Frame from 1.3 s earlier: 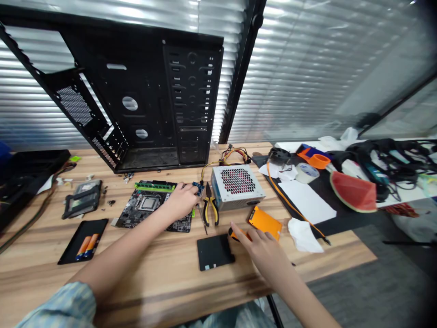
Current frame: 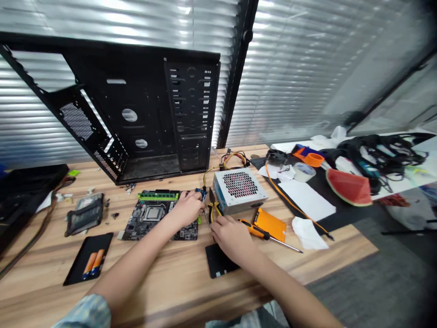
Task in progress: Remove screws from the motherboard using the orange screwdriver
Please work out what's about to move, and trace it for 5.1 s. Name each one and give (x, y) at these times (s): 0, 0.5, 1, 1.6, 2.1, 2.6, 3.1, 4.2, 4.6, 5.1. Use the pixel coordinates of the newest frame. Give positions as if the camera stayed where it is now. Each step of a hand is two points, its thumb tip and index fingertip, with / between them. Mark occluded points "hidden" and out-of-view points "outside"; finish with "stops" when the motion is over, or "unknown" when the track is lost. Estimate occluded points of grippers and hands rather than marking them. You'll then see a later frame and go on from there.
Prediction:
thin dark metal screwdriver: (207, 219) (204, 212) (205, 212) (205, 222) (205, 216) (207, 211) (208, 210) (207, 209) (208, 215) (209, 224)
left hand: (201, 208)/(204, 212) (199, 208)/(198, 213) (196, 224)/(194, 218) (193, 218)/(196, 218) (198, 222)/(197, 216) (204, 210)/(201, 214) (203, 211)/(206, 214) (205, 212)/(204, 218) (204, 213)/(204, 219) (206, 212)/(207, 217)
right hand: (217, 230)/(215, 231) (211, 223)/(209, 223) (209, 219)/(208, 219) (205, 221)/(207, 222) (206, 218)/(206, 219) (208, 213)/(206, 215) (208, 211)/(207, 210) (209, 211)/(207, 210) (209, 212)/(203, 208) (208, 211)/(203, 208)

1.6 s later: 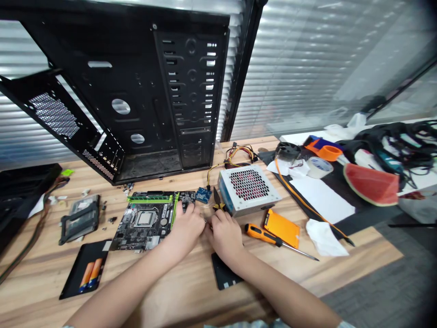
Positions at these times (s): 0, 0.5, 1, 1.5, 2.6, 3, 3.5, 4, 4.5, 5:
thin dark metal screwdriver: (210, 226) (209, 221) (211, 217) (212, 216) (212, 215) (213, 223) (214, 233) (215, 244) (212, 238) (211, 242)
left hand: (197, 223)/(200, 221) (202, 227)/(201, 220) (209, 215)/(206, 217) (208, 215)/(211, 219) (210, 217)/(209, 224) (209, 218)/(209, 225) (212, 218)/(213, 222) (211, 218)/(212, 222) (210, 217)/(208, 224) (197, 218)/(197, 223)
right hand: (210, 224)/(211, 225) (211, 221)/(211, 223) (213, 218)/(211, 219) (213, 216)/(211, 214) (214, 216)/(212, 213) (214, 217)/(207, 212) (214, 216)/(207, 211) (214, 216)/(208, 213) (214, 217)/(208, 215) (212, 216)/(210, 218)

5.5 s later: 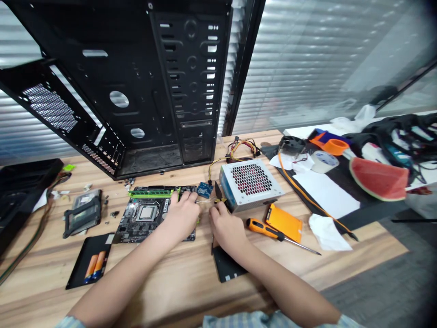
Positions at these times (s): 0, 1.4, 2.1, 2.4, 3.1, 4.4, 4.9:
left hand: (195, 212)/(197, 217) (195, 214)/(196, 218) (206, 214)/(208, 216) (205, 214)/(208, 214) (202, 210)/(203, 212) (189, 211)/(197, 222) (184, 209)/(191, 215)
right hand: (212, 215)/(213, 216) (212, 219)/(212, 222) (216, 217)/(213, 213) (217, 218)/(214, 216) (214, 217)/(212, 216) (207, 216)/(204, 215) (201, 217)/(200, 217)

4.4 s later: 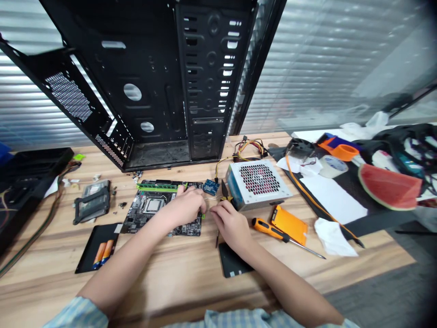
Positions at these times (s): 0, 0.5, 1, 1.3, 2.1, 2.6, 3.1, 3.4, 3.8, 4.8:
thin dark metal screwdriver: (218, 237) (217, 241) (216, 240) (217, 244) (217, 218) stops
left hand: (196, 206)/(203, 218) (191, 204)/(198, 210) (192, 203)/(197, 210) (193, 204)/(198, 211) (170, 237)/(169, 219) (167, 238)/(168, 225) (175, 232)/(173, 223) (173, 233)/(168, 218) (127, 209)/(128, 206) (117, 211)/(121, 211)
right hand: (213, 212)/(210, 211) (207, 213)/(205, 213) (212, 214)/(207, 213) (214, 219)/(206, 217) (212, 224)/(208, 226) (210, 227)/(206, 227) (212, 227)/(209, 227) (213, 230)/(211, 231) (216, 236)/(212, 233) (217, 234)/(214, 231)

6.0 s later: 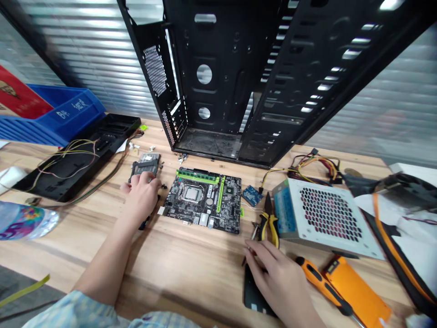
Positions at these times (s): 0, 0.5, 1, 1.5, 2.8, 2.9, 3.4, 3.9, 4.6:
left hand: (156, 187)/(160, 188) (162, 184)/(161, 183) (160, 185)/(160, 185) (161, 185)/(161, 186) (164, 184)/(164, 183) (164, 183)/(165, 183) (164, 183)/(165, 184) (163, 183)/(164, 185) (162, 186)/(165, 185)

